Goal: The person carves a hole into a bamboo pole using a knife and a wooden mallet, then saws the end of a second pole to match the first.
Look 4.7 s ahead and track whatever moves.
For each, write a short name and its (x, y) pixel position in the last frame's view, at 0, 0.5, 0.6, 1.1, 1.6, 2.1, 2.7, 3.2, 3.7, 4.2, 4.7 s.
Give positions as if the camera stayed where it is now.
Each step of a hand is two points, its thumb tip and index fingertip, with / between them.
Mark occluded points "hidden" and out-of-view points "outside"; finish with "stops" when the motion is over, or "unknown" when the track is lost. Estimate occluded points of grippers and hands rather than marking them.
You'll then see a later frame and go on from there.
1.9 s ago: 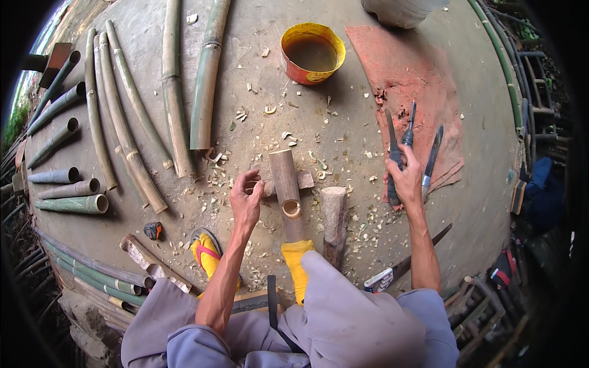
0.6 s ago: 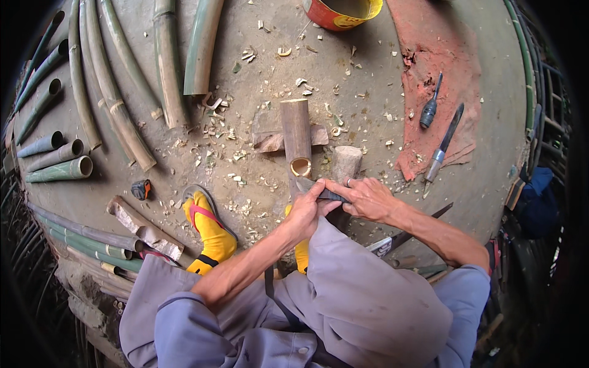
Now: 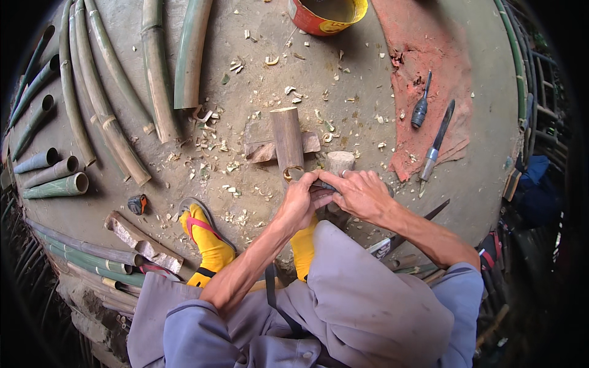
curved knife with black wrapped handle: (328, 186) (334, 148) (340, 170) (311, 201) (336, 159) (312, 200) (251, 199) (241, 181) (242, 183) (244, 182) (287, 227)
left hand: (316, 171)/(327, 174) (301, 171)/(317, 159) (313, 173)/(328, 168) (312, 184)/(318, 196) (304, 177)/(327, 164) (297, 231)/(285, 215) (237, 222)/(229, 208) (215, 184)/(215, 173) (216, 187)/(217, 173) (215, 186)/(217, 173) (293, 251)/(280, 244)
right hand: (337, 194)/(323, 171) (325, 173)/(317, 163) (338, 180)/(324, 170) (318, 212)/(319, 193) (334, 182)/(320, 166) (298, 226)/(285, 214) (252, 211)/(234, 200) (238, 196)/(233, 169) (238, 198)/(234, 170) (239, 198)/(235, 169) (287, 242)/(282, 238)

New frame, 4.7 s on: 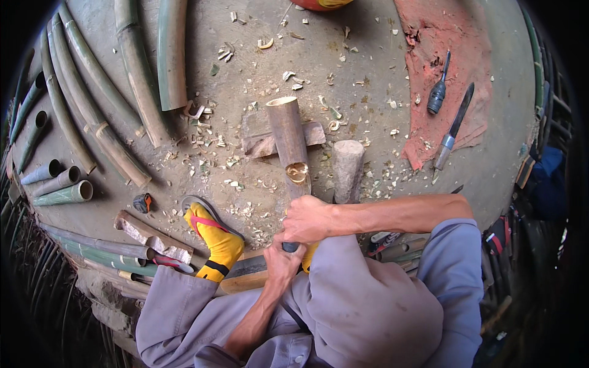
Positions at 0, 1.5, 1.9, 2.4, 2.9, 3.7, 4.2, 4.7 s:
curved knife with black wrapped handle: (294, 221) (261, 210) (257, 199) (261, 213) (278, 225) (289, 196) (354, 198) (354, 176)
left hand: (300, 245)/(287, 237) (246, 227)/(238, 215) (233, 212)/(227, 198) (248, 233)/(242, 217) (277, 239)/(268, 228) (234, 168)/(234, 155) (343, 253)/(327, 201) (335, 170)/(347, 162)
right hand: (293, 238)/(288, 234) (261, 212)/(243, 208) (257, 203)/(239, 191) (265, 223)/(250, 210) (279, 225)/(268, 225) (266, 177)/(265, 145) (337, 202)/(336, 160) (365, 166)/(337, 162)

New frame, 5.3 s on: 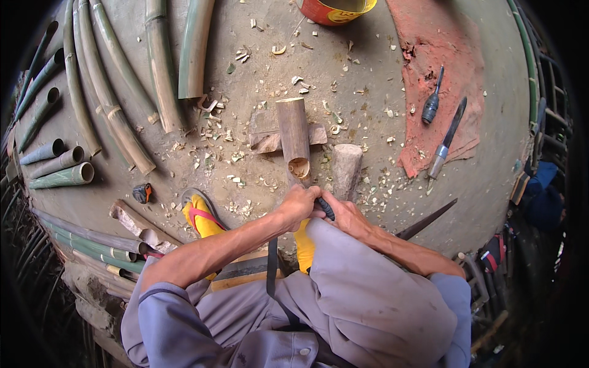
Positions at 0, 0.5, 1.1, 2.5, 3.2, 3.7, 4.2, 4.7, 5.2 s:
curved knife with black wrapped handle: (319, 202) (344, 187) (376, 197) (373, 250) (373, 250) (373, 250) (373, 250) (373, 250) (409, 164)
long green and tan bamboo pole: (104, 88) (104, 88) (104, 88) (184, 82) (408, 225) (392, 295) (378, 294) outside (146, 111)
left hand: (318, 192)/(324, 200) (327, 168)/(335, 162) (218, 169)/(212, 167) (266, 171)/(262, 152) (375, 223)/(377, 206) (375, 246)/(366, 236) (354, 244)/(359, 225) (379, 257)/(373, 234) (181, 156)/(176, 156)
right hand: (323, 219)/(318, 192) (343, 176)/(338, 155) (365, 187)/(367, 175) (315, 223)/(324, 192) (353, 181)/(353, 142) unknown

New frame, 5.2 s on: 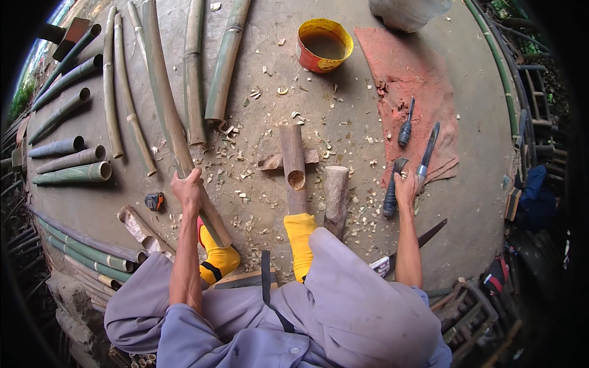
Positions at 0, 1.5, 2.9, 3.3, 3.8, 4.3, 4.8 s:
curved knife with black wrapped handle: (393, 188) (353, 204) (329, 177) (332, 200) (331, 199) (343, 186) (316, 217)
long green and tan bamboo pole: (172, 129) (178, 106) stops
left hand: (197, 168)/(192, 169) (284, 186)/(280, 182) (299, 177)/(310, 172) (314, 181)/(321, 185) (314, 184)/(321, 188) (318, 184)/(329, 180) (310, 200)/(318, 210)
right hand: (395, 173)/(408, 167) (347, 207)/(347, 197) (319, 183)/(306, 171) (326, 197)/(320, 180) (327, 199)/(321, 179) (336, 191)/(320, 180) (316, 218)/(311, 201)

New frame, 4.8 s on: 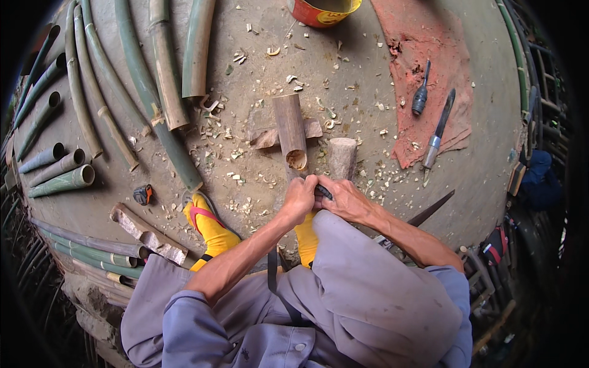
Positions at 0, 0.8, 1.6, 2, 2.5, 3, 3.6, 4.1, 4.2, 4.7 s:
curved knife with black wrapped handle: (320, 190) (330, 136) (306, 183) (267, 197) (258, 184) (259, 152) (271, 206) (261, 182) (258, 163) (250, 177)
left hand: (314, 178)/(323, 188) (304, 153)/(316, 142) (294, 220)/(286, 206) (266, 218)/(257, 207) (249, 211)/(241, 198) (233, 165)/(233, 150) (268, 230)/(260, 217) (248, 205)/(242, 189) (238, 170)/(239, 156) (264, 211)/(249, 204)
right hand: (322, 200)/(315, 181) (319, 152)/(317, 145) (304, 209)/(286, 197) (267, 206)/(253, 202) (264, 196)/(243, 189) (264, 168)/(256, 145) (273, 211)/(260, 209) (263, 190)/(246, 181) (263, 169)/(253, 150) (285, 195)/(288, 148)

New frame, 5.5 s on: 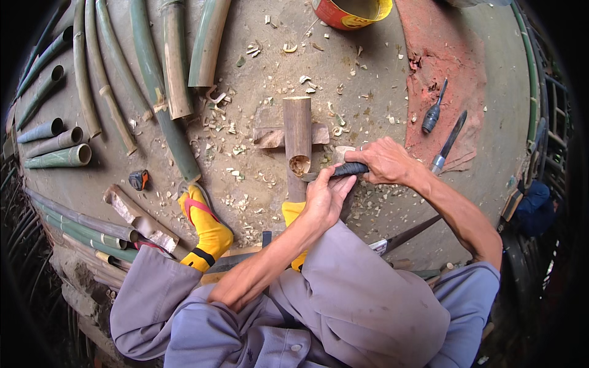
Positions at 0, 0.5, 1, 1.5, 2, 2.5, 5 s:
curved knife with black wrapped handle: (342, 170) (306, 204) (407, 164) (401, 175) stops
long green and tan bamboo pole: (151, 79) (151, 79) (144, 65) (172, 110) (191, 96) (294, 64) outside
left hand: (331, 166)/(342, 164) (298, 189)/(302, 193) (192, 157)/(177, 154) (233, 198)/(240, 196) (242, 119)/(243, 122) (330, 137)/(299, 96) (298, 222)/(335, 186)
right hand: (367, 173)/(354, 159) (309, 221)/(314, 204) (398, 171)/(411, 170) (249, 211)/(251, 186) (277, 231)/(286, 197) (298, 193)/(311, 163) unknown

